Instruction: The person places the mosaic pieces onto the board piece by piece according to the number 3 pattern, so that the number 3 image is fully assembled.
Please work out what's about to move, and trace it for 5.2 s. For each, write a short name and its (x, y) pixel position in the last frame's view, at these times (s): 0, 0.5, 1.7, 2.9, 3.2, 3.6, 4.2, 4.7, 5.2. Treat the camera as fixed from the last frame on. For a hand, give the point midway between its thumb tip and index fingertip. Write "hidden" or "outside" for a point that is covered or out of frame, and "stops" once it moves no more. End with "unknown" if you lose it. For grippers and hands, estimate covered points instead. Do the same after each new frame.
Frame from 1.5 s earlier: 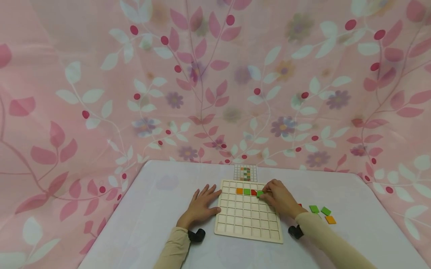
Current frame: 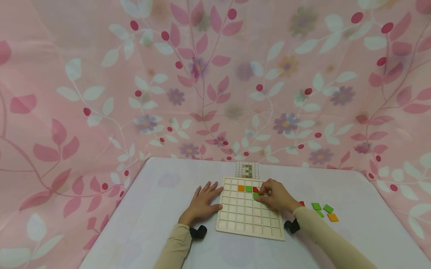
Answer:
green square tile: (317, 206) (317, 206) (317, 206) (317, 206) (317, 206) (318, 211) (314, 215) stops
right hand: (258, 199) (258, 199) (262, 195) (300, 203) (306, 208) (310, 212) (305, 218) (304, 216) (300, 211)

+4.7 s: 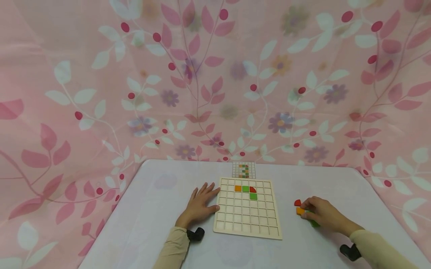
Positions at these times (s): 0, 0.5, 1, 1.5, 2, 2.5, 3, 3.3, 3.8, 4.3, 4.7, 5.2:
orange square tile: (300, 211) (296, 206) (283, 205) (272, 202) (263, 203) (258, 204) (254, 203) stops
right hand: (301, 215) (296, 210) (282, 207) (272, 205) (263, 205) (258, 206) stops

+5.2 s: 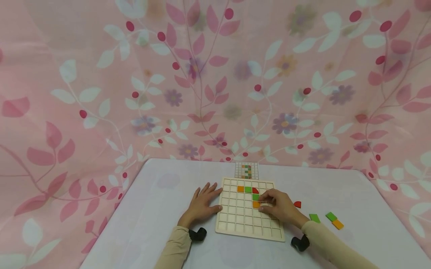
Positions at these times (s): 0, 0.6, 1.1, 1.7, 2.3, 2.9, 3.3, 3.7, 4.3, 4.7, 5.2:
green square tile: (314, 217) (314, 217) (314, 217) (314, 217) (315, 218) (312, 219) (309, 218) (303, 217) (286, 210) (276, 207) (265, 204)
right hand: (258, 206) (278, 207) (293, 210) (301, 216) (309, 219) (315, 223) (312, 222) (305, 221) (288, 214) (279, 211) (267, 207)

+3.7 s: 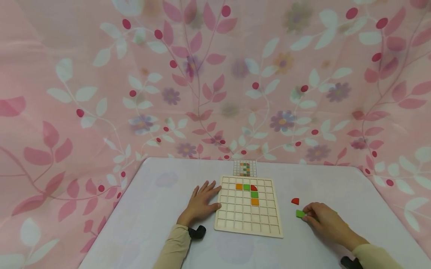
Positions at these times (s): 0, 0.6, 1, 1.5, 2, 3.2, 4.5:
green square tile: (300, 214) (284, 207) (274, 205) (263, 202) (255, 200) (247, 201) (247, 201)
right hand: (303, 217) (286, 211) (277, 208) (265, 204) (256, 203) (246, 204) (255, 199)

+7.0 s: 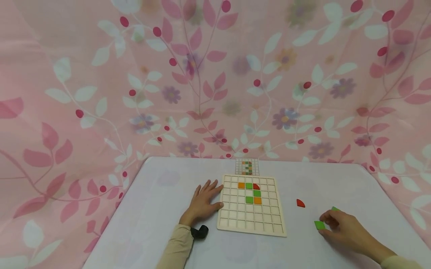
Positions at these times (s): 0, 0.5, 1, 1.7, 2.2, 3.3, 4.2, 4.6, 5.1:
green square tile: (320, 225) (317, 225) (310, 221) (293, 217) (280, 213) (263, 212) (258, 208) stops
right hand: (320, 228) (319, 229) (311, 225) (294, 221) (280, 215) (263, 214) (257, 212) (257, 213) (261, 207)

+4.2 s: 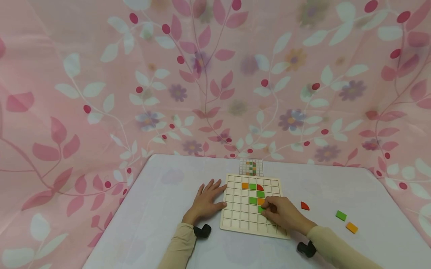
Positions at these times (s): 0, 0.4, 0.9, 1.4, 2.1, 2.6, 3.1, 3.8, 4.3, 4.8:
red quarter-circle tile: (304, 205) (304, 205) (304, 205) (304, 205) (304, 207) (301, 211) (302, 210) (297, 205) (290, 206) (279, 206)
right hand: (261, 214) (261, 214) (265, 208) (296, 200) (298, 208) (298, 214) (301, 213) (297, 207) (289, 208) (278, 209)

